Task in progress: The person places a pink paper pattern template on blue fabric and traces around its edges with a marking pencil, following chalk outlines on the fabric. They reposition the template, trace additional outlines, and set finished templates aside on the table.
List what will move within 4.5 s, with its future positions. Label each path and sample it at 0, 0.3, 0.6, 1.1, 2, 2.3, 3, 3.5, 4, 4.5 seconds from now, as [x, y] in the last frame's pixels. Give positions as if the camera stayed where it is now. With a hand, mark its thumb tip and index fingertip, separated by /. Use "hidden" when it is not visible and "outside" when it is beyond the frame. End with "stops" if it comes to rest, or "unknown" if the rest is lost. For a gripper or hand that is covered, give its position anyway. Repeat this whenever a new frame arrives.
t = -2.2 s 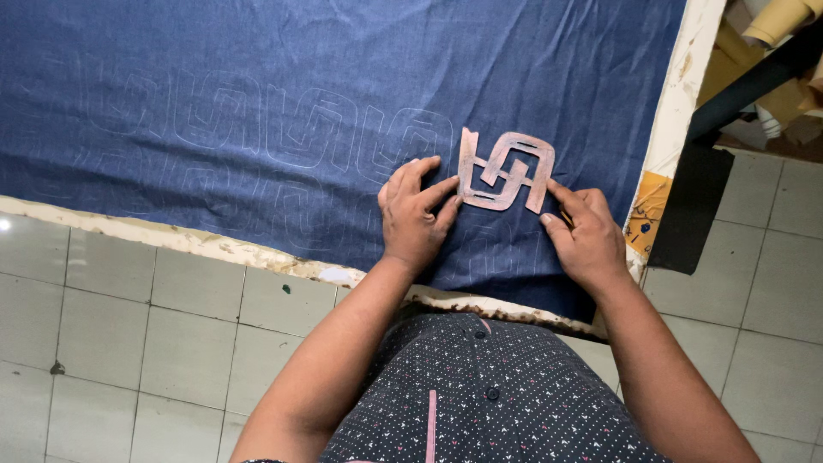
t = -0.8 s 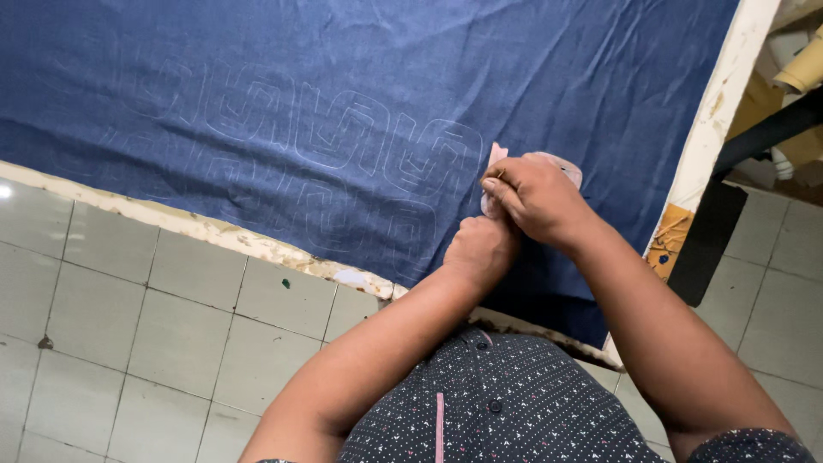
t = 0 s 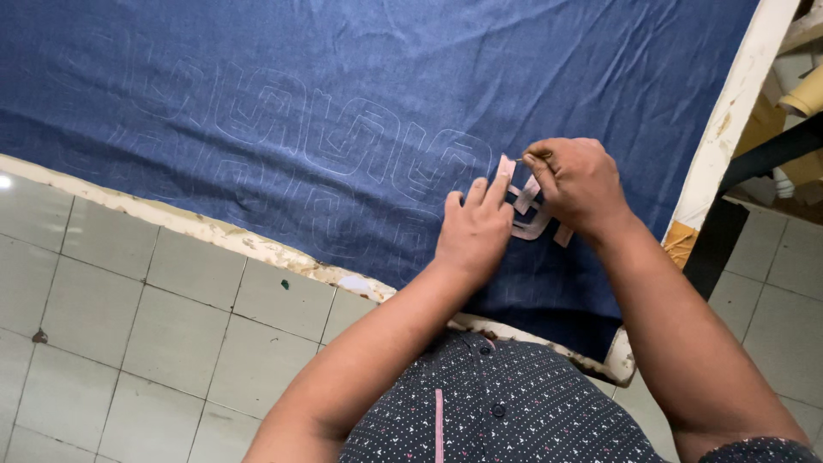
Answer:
pink interlocking paper template: [530, 198] [528, 202] [534, 206] [545, 205] [545, 206] [546, 205] [545, 209] [542, 206] [540, 197] [534, 198]
thin marking pencil: [526, 159] [520, 188] [521, 194] [566, 211] [586, 201] [596, 209] [564, 240] [522, 239] [502, 210] [534, 198]
left hand: [503, 217]/[500, 214] [493, 217]/[502, 201] [495, 218]/[501, 207] [506, 222]/[530, 200] [506, 222]/[529, 200] [507, 221]/[530, 200] [495, 223]/[507, 209] [490, 236]/[503, 208] [497, 222]/[499, 204] [502, 223]/[502, 200]
right hand: [525, 159]/[527, 157] [524, 189]/[524, 185] [528, 201]/[526, 196] [559, 213]/[563, 209] [579, 201]/[579, 197] [587, 208]/[588, 207] [560, 247]/[565, 243] [520, 244]/[523, 238] [499, 216]/[502, 210] [530, 197]/[531, 195]

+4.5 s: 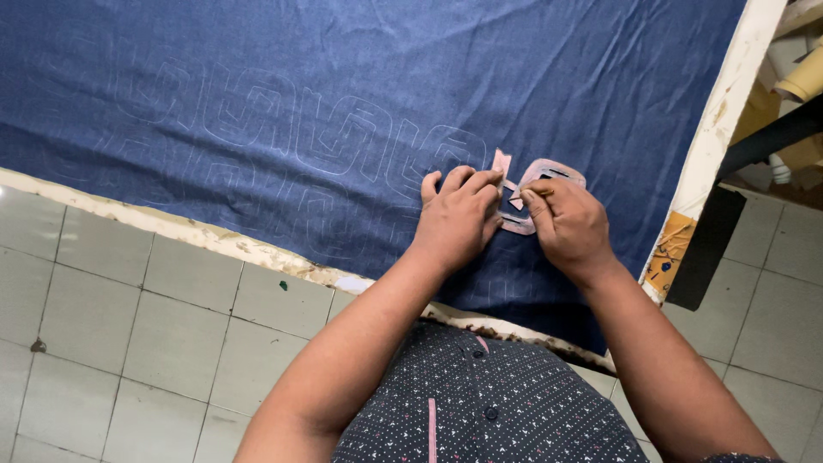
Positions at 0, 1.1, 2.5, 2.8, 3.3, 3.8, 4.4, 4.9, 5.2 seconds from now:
pink interlocking paper template: [531, 193] [543, 193] [545, 191] [544, 189] stops
thin marking pencil: [531, 193] [610, 208] [614, 199] [617, 173] [555, 189] [551, 206] [542, 198] [532, 214] [581, 191]
left hand: [498, 220]/[498, 196] [535, 220]/[566, 204] [538, 221]/[560, 200] [536, 218]/[560, 196] [519, 210]/[542, 179] [511, 195]/[531, 168] [508, 196]/[529, 166] [511, 203]/[534, 170] [510, 205]/[536, 176]
right hand: [527, 192]/[527, 189] [604, 209]/[607, 205] [602, 201]/[602, 199] [607, 174]/[609, 173] [551, 191]/[552, 187] [548, 210]/[548, 206] [538, 205]/[539, 199] [533, 222]/[532, 214] [581, 187]/[578, 183]

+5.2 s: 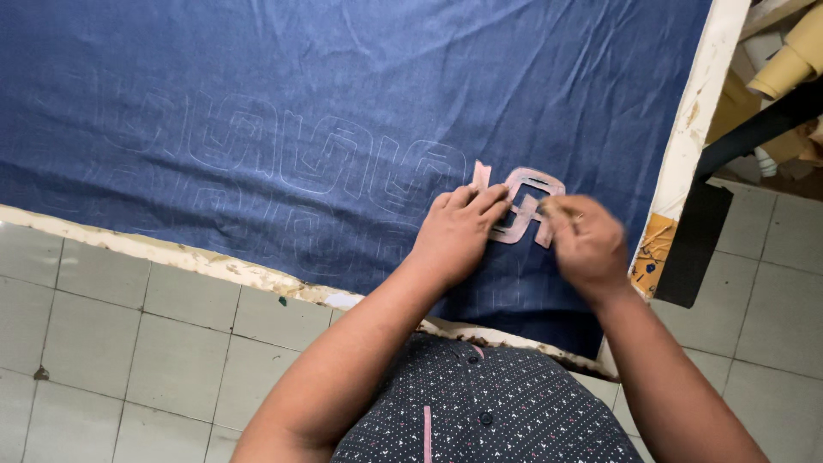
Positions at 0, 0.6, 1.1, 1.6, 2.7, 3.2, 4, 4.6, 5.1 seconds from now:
pink interlocking paper template: [517, 203] [519, 208] [505, 215] [399, 198] outside outside outside stops
thin marking pencil: [550, 211] [595, 198] hidden hidden outside outside hidden hidden hidden
large blue fabric: [375, 144] [375, 144] [375, 144] [375, 144] [375, 144] [375, 144] [375, 144] outside outside
left hand: [485, 226]/[509, 197] [485, 237]/[510, 208] [366, 323]/[361, 286] outside outside outside outside outside outside
right hand: [550, 207]/[548, 203] [586, 193]/[582, 195] [514, 238]/[539, 204] [372, 225]/[393, 223] outside outside outside outside outside

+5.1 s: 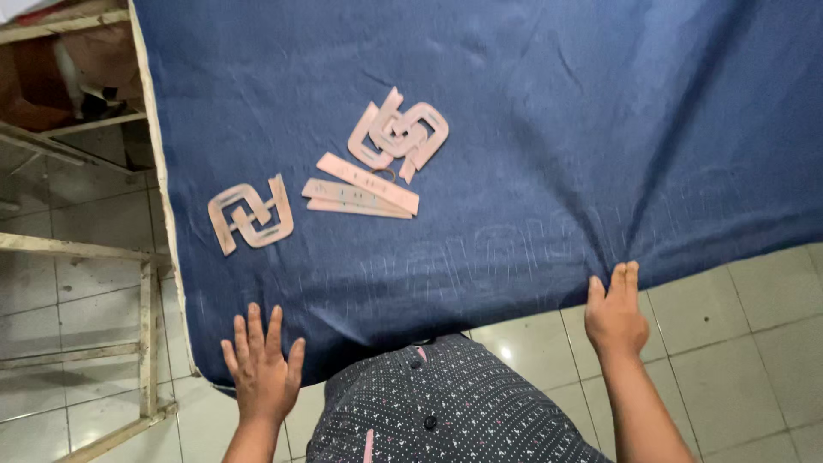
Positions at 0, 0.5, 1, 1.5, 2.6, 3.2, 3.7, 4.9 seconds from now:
large blue fabric: [469, 161] [461, 159] [463, 164] [460, 147] [351, 133] [351, 133] [302, 146] [253, 171]
left hand: [300, 342]/[275, 309] [294, 318]/[271, 288] [286, 321]/[263, 290] [280, 318]/[256, 292] [223, 279]/[184, 248] [235, 304]/[213, 277] [157, 292]/[155, 276] [149, 267]/[154, 238]
right hand: [596, 281]/[622, 265] [681, 248]/[658, 263] [653, 282]/[656, 296] [672, 264]/[687, 269] [352, 213]/[357, 175] [406, 183]/[425, 157] [246, 248]/[243, 214] [243, 252]/[245, 221]

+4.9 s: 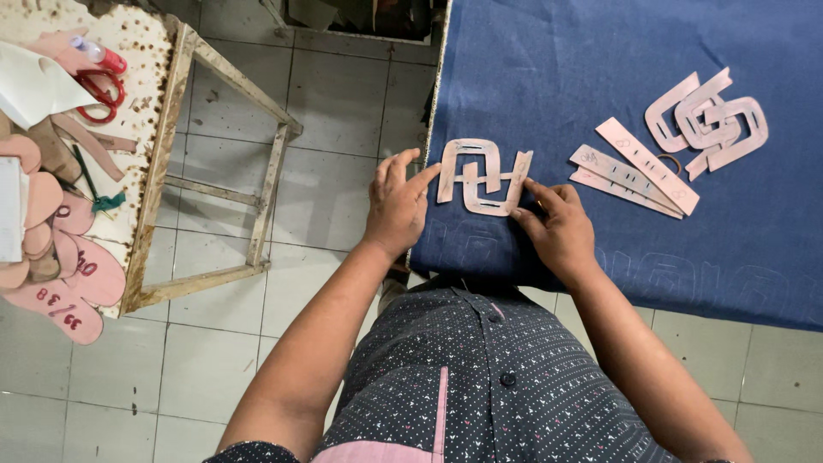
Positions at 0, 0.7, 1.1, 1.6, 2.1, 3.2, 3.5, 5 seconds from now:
thin marking pencil: hidden hidden hidden hidden hidden [460, 163] [448, 167] [524, 176]
left hand: [422, 195]/[438, 168] [434, 194]/[440, 165] [430, 193]/[440, 166] [434, 197]/[438, 169] [437, 198]/[440, 168] [491, 222]/[487, 191] [495, 220]/[498, 189] [480, 202]/[486, 174]
right hand: [515, 214]/[527, 183] [517, 216]/[526, 183] [517, 218]/[525, 183] [516, 219]/[524, 185] [515, 220]/[524, 187] [452, 175]/[450, 171] [441, 181]/[444, 179] [520, 177]/[522, 175]

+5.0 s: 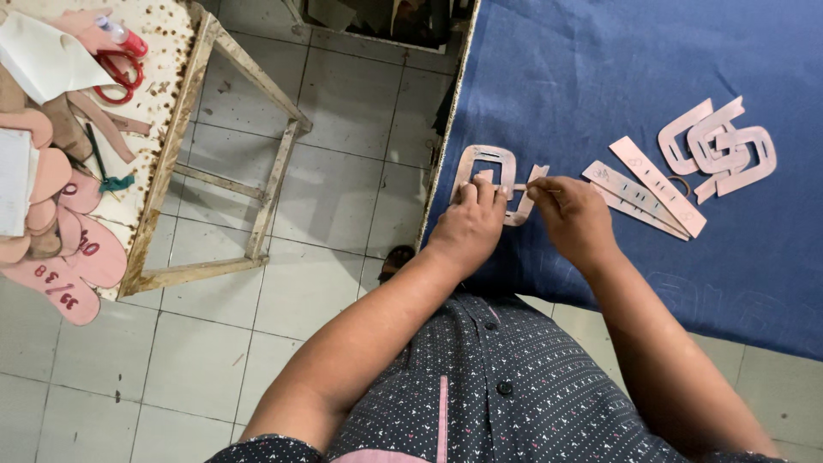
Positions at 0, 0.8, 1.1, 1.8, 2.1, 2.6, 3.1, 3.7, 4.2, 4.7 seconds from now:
thin marking pencil: [535, 189] [523, 202] [517, 190] [500, 154] [481, 179] [483, 209] [486, 209] [494, 169] [512, 172] [507, 198]
left hand: [489, 212]/[498, 184] [482, 210]/[484, 202] [475, 203]/[489, 196] [457, 194]/[470, 156] [456, 195]/[472, 155] [458, 189]/[470, 178] [462, 185]/[470, 182] [468, 188]/[471, 185] [478, 197]/[486, 176] [486, 209]/[490, 177]
right hand: [531, 190]/[533, 188] [518, 209]/[517, 203] [515, 195]/[516, 191] [500, 156]/[500, 153] [482, 184]/[480, 178] [484, 214]/[478, 211] [482, 208]/[478, 202] [492, 174]/[493, 169] [508, 171]/[508, 166] [507, 205]/[506, 198]

